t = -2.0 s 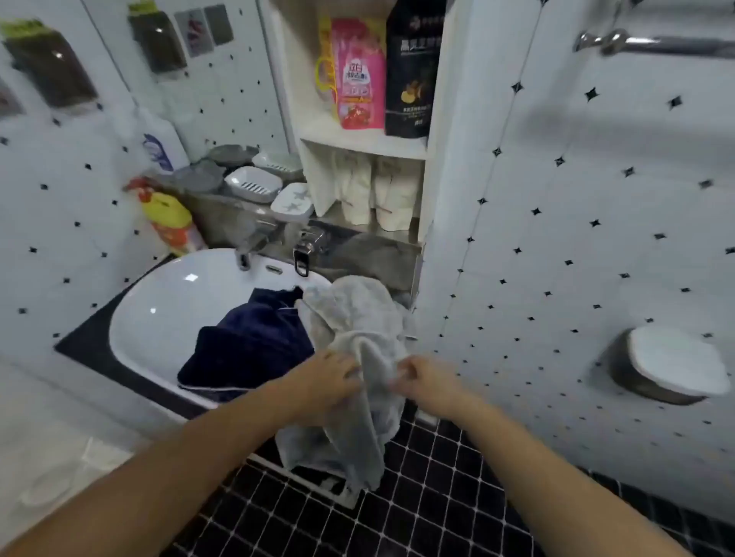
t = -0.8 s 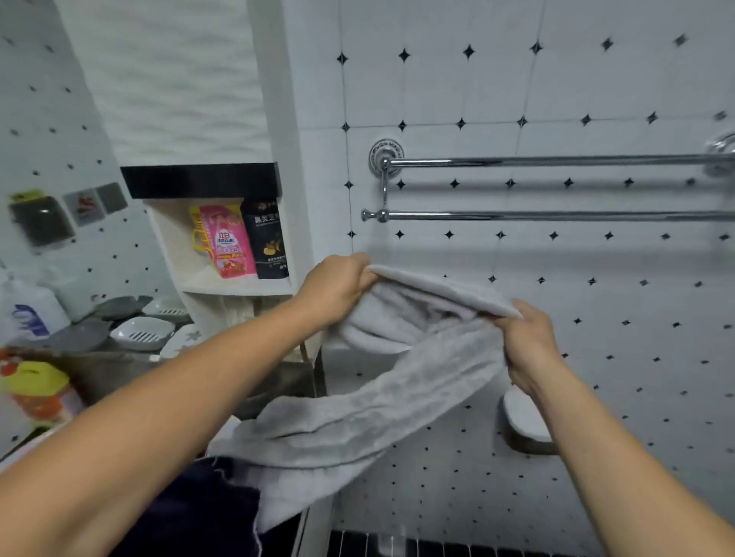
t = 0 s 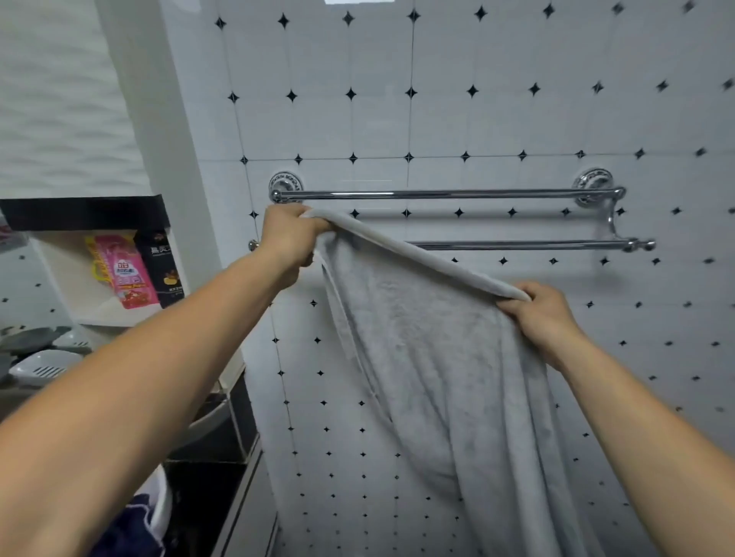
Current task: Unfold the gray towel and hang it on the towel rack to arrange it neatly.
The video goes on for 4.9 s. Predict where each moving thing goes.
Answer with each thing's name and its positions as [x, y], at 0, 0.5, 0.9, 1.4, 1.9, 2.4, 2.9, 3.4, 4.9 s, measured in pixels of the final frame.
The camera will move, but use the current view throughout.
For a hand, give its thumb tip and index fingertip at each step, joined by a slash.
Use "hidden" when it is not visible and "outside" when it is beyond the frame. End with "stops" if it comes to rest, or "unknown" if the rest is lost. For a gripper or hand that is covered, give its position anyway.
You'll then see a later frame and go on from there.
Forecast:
gray towel: [454, 379] [410, 405] [400, 375] [373, 387] [415, 348] [398, 387] [364, 401] [363, 412] [332, 379]
left hand: [333, 229]/[329, 226] [429, 248]/[421, 246] [400, 361]/[406, 348] [365, 278]/[372, 281] [347, 393]/[338, 389] [337, 272]/[346, 287] [376, 279]/[386, 274] [369, 269]/[377, 270] [267, 241]/[268, 243]
right hand: [497, 304]/[499, 302] [405, 265]/[402, 233] [416, 179]/[416, 182] [368, 299]/[375, 270] [455, 196]/[459, 195] [482, 242]/[491, 246] [386, 267]/[383, 285] [378, 269]/[376, 250] [467, 335]/[491, 343]

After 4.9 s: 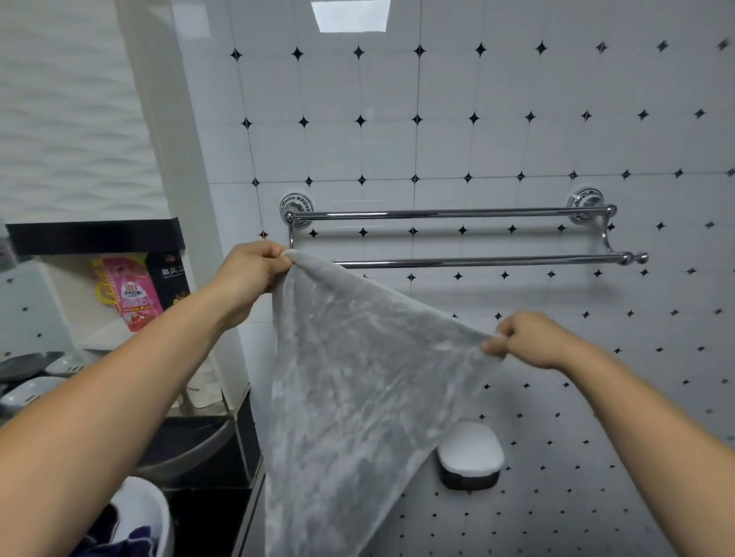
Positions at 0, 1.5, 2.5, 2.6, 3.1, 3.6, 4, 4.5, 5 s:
gray towel: [356, 396] [368, 430] [386, 428] [385, 422] [398, 473] [364, 449] [367, 438] [376, 447] [367, 450]
left hand: [289, 262]/[291, 265] [282, 303]/[283, 310] [291, 321]/[290, 333] [294, 315]/[293, 328] [290, 334]/[293, 344] [283, 303]/[287, 313] [263, 297]/[269, 306] [265, 312]/[271, 322] [265, 314]/[281, 315]
right hand: [481, 348]/[505, 355] [443, 348]/[485, 334] [489, 336]/[506, 325] [480, 318]/[499, 316] [479, 405]/[491, 394] [476, 408]/[476, 384] [468, 356]/[469, 343] [482, 352]/[463, 343] [496, 374]/[510, 378]

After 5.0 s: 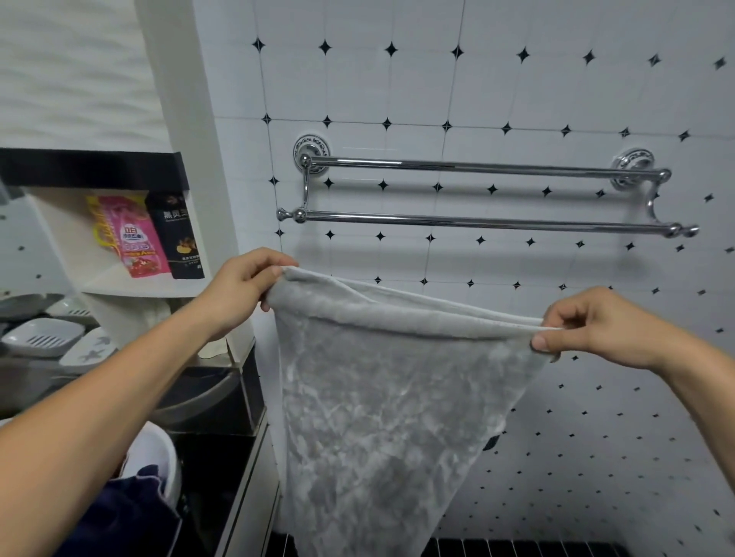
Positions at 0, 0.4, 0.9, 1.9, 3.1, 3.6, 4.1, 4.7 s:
gray towel: [385, 413] [393, 401] [404, 436] [392, 386] [416, 299] [430, 242] [439, 228] [438, 239]
left hand: [278, 267]/[295, 269] [283, 261]/[287, 274] [300, 324]/[300, 323] [290, 280]/[294, 280] [320, 220]/[317, 211] [354, 173]/[348, 146] [357, 141]/[344, 139] [355, 160]/[345, 162]
right hand: [530, 345]/[543, 350] [543, 306]/[579, 323] [533, 321]/[549, 310] [517, 287]/[510, 294] [512, 211]/[525, 211] [551, 169]/[555, 154] [542, 160]/[563, 144] [542, 164]/[527, 189]

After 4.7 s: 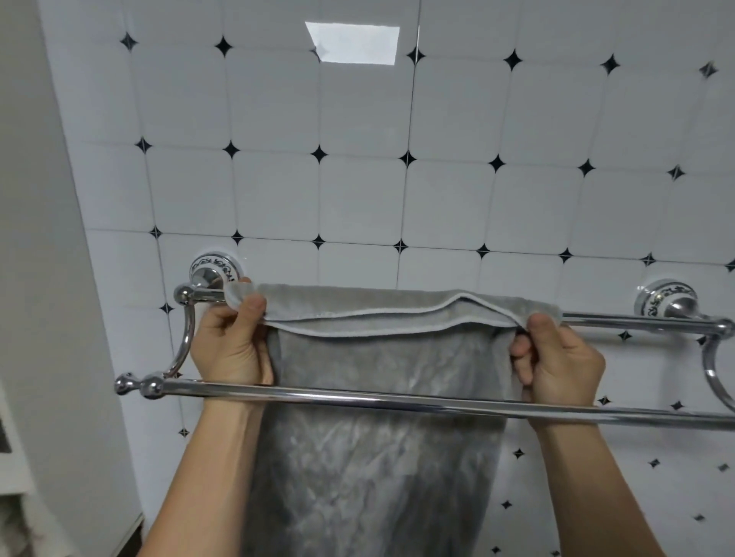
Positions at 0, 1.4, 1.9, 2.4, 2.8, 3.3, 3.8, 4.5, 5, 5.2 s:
gray towel: [381, 425] [369, 428] [364, 449] [361, 462] [372, 469] [387, 459] [410, 476] [409, 462] [399, 456] [383, 456]
left hand: [261, 294]/[251, 293] outside [227, 464]/[220, 457] [194, 297]/[185, 309] [227, 317]/[199, 312] [215, 361]/[178, 360] [266, 273]/[273, 329] [259, 307]/[261, 306] [263, 344]/[257, 332] [260, 341]/[258, 328]
right hand: [537, 312]/[519, 339] outside [580, 400]/[576, 434] [514, 305]/[530, 334] [527, 312]/[538, 332] [599, 338]/[606, 348] [553, 326]/[569, 313] [592, 306]/[598, 309] [590, 388]/[612, 386] [602, 384]/[603, 387]

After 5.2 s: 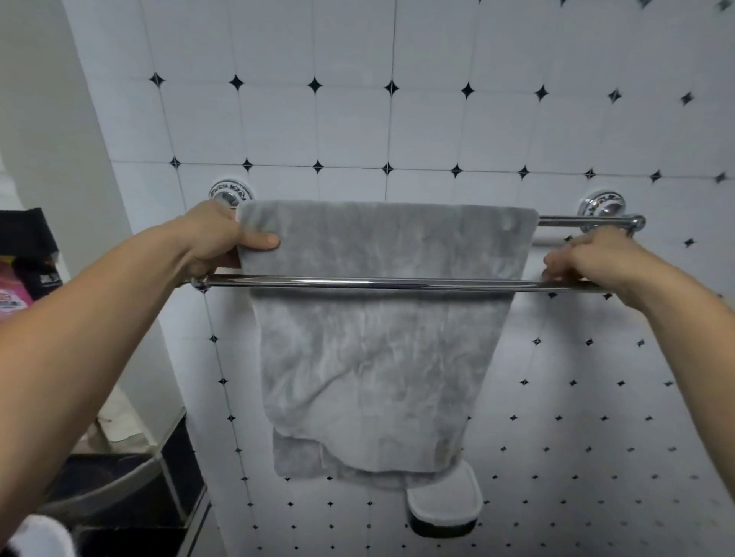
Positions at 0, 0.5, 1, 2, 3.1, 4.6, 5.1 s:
gray towel: [379, 333] [388, 334] [392, 330] [392, 328] [383, 327] [378, 323] [392, 340]
left hand: [279, 245]/[275, 237] [271, 274]/[252, 267] [254, 360]/[248, 335] [303, 411]/[296, 413] [301, 417]/[321, 420] [321, 350]/[326, 366] [270, 431]/[278, 442]
right hand: [542, 267]/[542, 270] [534, 284]/[550, 280] [494, 341]/[504, 332] [453, 474]/[455, 462] [456, 473]/[452, 481] [461, 473]/[457, 464] [516, 517]/[510, 508]

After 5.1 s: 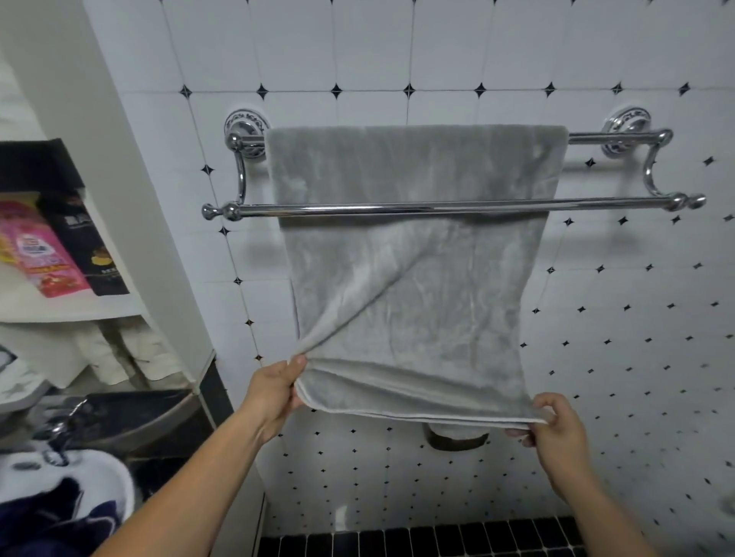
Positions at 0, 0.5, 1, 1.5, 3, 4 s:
gray towel: [413, 273] [408, 274] [414, 308] [414, 298] [395, 276] [382, 275]
left hand: [304, 358]/[313, 368] [313, 398]/[317, 397] [311, 423]/[310, 421] [312, 414]/[309, 421] [313, 404]/[304, 417] [297, 398]/[299, 405]
right hand: [532, 421]/[528, 413] [553, 442]/[536, 429] [538, 477]/[530, 458] [512, 449]/[532, 444] [277, 150]/[245, 138] [283, 133]/[296, 137]

